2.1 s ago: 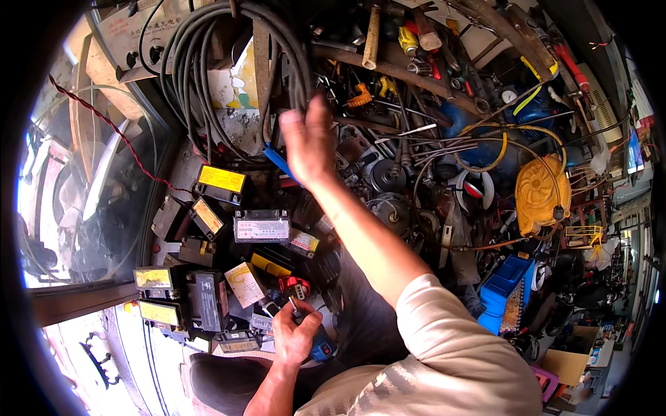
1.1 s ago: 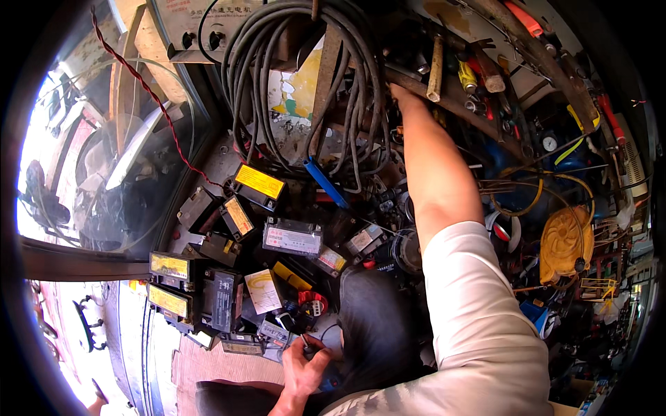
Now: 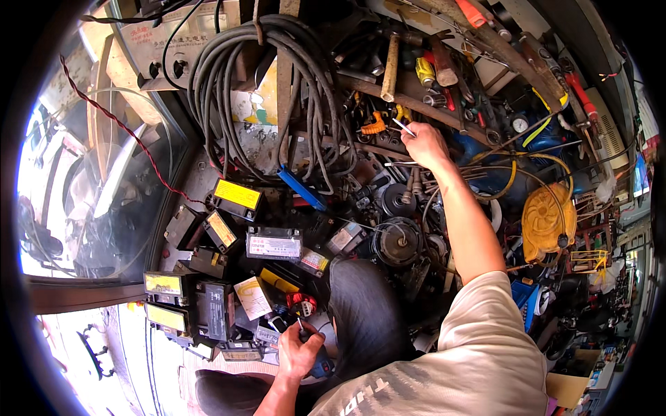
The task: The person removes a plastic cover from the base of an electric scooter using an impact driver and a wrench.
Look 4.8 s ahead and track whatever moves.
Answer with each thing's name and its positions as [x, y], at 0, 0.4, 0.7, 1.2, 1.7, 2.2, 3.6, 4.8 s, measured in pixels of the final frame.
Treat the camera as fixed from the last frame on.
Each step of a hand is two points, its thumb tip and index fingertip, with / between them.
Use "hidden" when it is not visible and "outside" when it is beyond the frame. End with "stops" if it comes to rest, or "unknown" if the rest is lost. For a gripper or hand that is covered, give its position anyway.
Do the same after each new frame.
blue cordless impact driver: [319, 364] [321, 362] [324, 359] [322, 363] [322, 358] [354, 379] hidden hidden
silver hex key wrench: [403, 127] [378, 117] [381, 119] [367, 109] [399, 114] [373, 274] hidden hidden
left hand: [319, 336]/[316, 336] [321, 334]/[318, 333] [324, 332]/[319, 331] [327, 336]/[321, 333] [325, 329]/[323, 328] [336, 344]/[340, 339] unknown
right hand: [405, 134]/[404, 133] [383, 126]/[382, 122] [384, 128]/[391, 127] [372, 111]/[382, 117] [402, 117]/[399, 114] [365, 284]/[373, 304] unknown

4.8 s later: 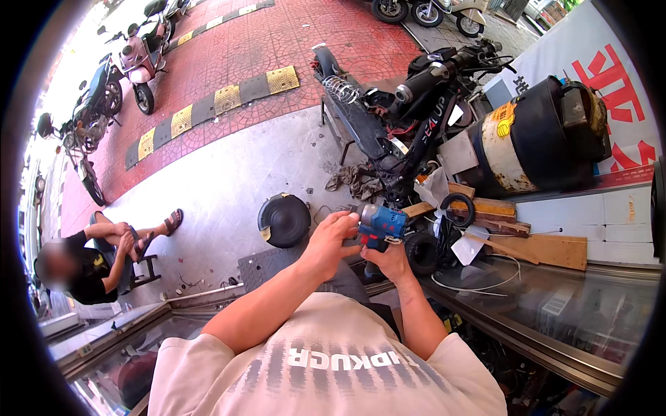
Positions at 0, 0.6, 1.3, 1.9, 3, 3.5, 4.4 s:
blue cordless impact driver: [380, 226] [384, 171] [310, 146] [327, 168] [325, 220] [350, 255] [349, 257]
left hand: [344, 215]/[348, 216] [266, 187]/[262, 191] [284, 193]/[283, 196] [297, 198]/[300, 198] [292, 195]/[294, 195] [294, 191]/[295, 193] [302, 180]/[301, 182]
right hand: [364, 250]/[366, 236] [375, 190]/[368, 188] [304, 166]/[306, 166] [319, 175]/[327, 174] [302, 201]/[312, 200] [344, 250]/[344, 251] [342, 255]/[338, 264]

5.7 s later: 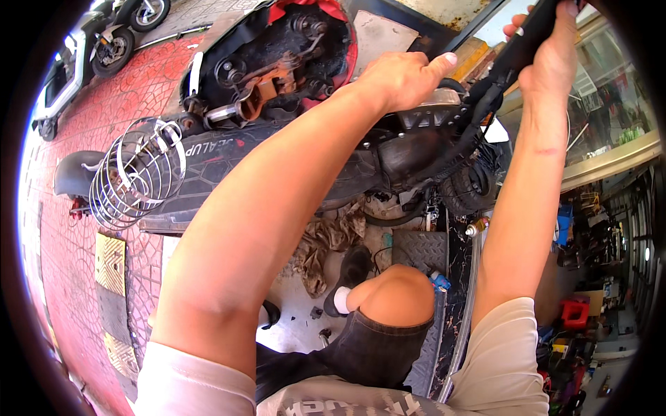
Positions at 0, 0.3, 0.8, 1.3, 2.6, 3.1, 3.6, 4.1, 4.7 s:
black electric scooter: [349, 166] [351, 170] [317, 164] [258, 146] [282, 120] [297, 124] [310, 143] [260, 171] [261, 162]
left hand: [452, 58]/[422, 76] [454, 71]/[422, 73] [384, 76]/[368, 59] [244, 255]/[238, 240] [32, 199]/[56, 179] [55, 113]/[98, 101] unknown
right hand: [575, 6]/[543, 3] [572, 10]/[538, 8] outside [140, 99]/[170, 53] [274, 36]/[240, 39] [266, 47]/[246, 39] [264, 65]/[261, 54] [333, 89]/[241, 75] [163, 94]/[253, 47]

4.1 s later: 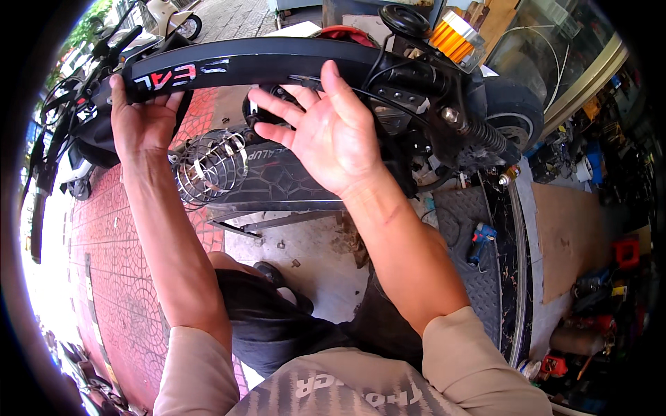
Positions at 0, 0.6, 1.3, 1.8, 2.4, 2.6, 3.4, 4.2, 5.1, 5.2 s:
blue cordless impact driver: [482, 238] [482, 238] [482, 238] [482, 238] [482, 238] [482, 238] [482, 238] [474, 238] [508, 209] [540, 198]
black electric scooter: [302, 161] [274, 162] [273, 156] [288, 127] [330, 95] [333, 91] [315, 84] [258, 103] [291, 106] [287, 103]
left hand: [116, 77]/[143, 65] [123, 97]/[154, 82] [149, 77]/[168, 78] [193, 49]/[197, 56] [216, 36]/[207, 43] [210, 41]/[203, 47] [255, 32]/[257, 45] [243, 43]/[216, 55] [274, 42]/[247, 62] [278, 41]/[252, 60]
right hand: [333, 61]/[285, 70] [236, 91]/[284, 57] [224, 66]/[270, 41] [250, 46]/[290, 37] [240, 114]/[264, 96] [243, 107]/[264, 96] [254, 74]/[260, 72] [481, 235]/[487, 236] [501, 215]/[502, 214] [529, 199]/[531, 197]

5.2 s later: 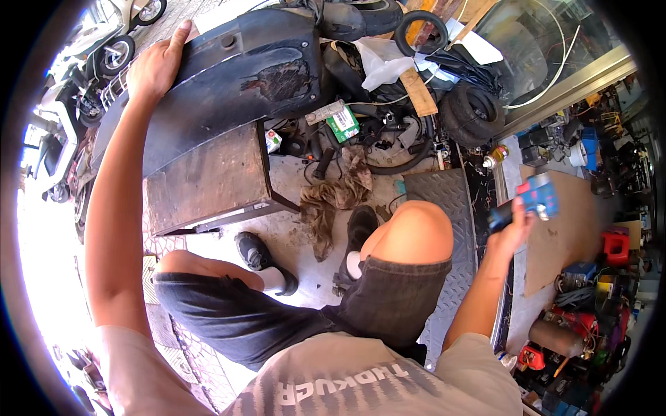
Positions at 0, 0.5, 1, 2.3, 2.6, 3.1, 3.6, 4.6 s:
blue cordless impact driver: [531, 201] [575, 371] outside [350, 102] [344, 95] [322, 86] [330, 86] [340, 129]
black electric scooter: [213, 92] [221, 83] [225, 82] [201, 84] [196, 85] [200, 85] [205, 86] [206, 86]
left hand: [189, 25]/[174, 49] [195, 18]/[187, 38] [189, 22]/[182, 47] [299, 56]/outside [298, 54]/outside [297, 47]/outside [298, 49]/outside [305, 61]/[323, 72]
right hand: [518, 198]/[520, 194] [621, 266]/[609, 217] [559, 336]/[574, 271] [311, 107]/[315, 103] [305, 101]/[312, 101] [328, 115]/[344, 87] [327, 120]/[342, 101] [330, 145]/[344, 123]

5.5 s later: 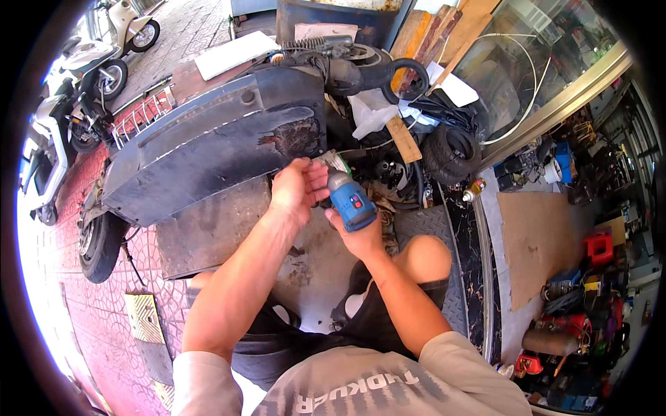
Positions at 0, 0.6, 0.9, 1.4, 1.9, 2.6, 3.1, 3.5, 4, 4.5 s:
blue cordless impact driver: [350, 201] [349, 192] [332, 197] [342, 192] [342, 195] [343, 194] [342, 194] [343, 193] [341, 194] [340, 202]
left hand: [306, 158]/[318, 165] [300, 157]/[311, 163] [299, 159]/[308, 165] [302, 159]/[312, 166] [313, 160]/[323, 165] [319, 154]/[330, 156] stops
right hand: [329, 212]/[336, 207] [321, 206]/[327, 195] [334, 203]/[346, 183] [336, 206]/[345, 188] stops

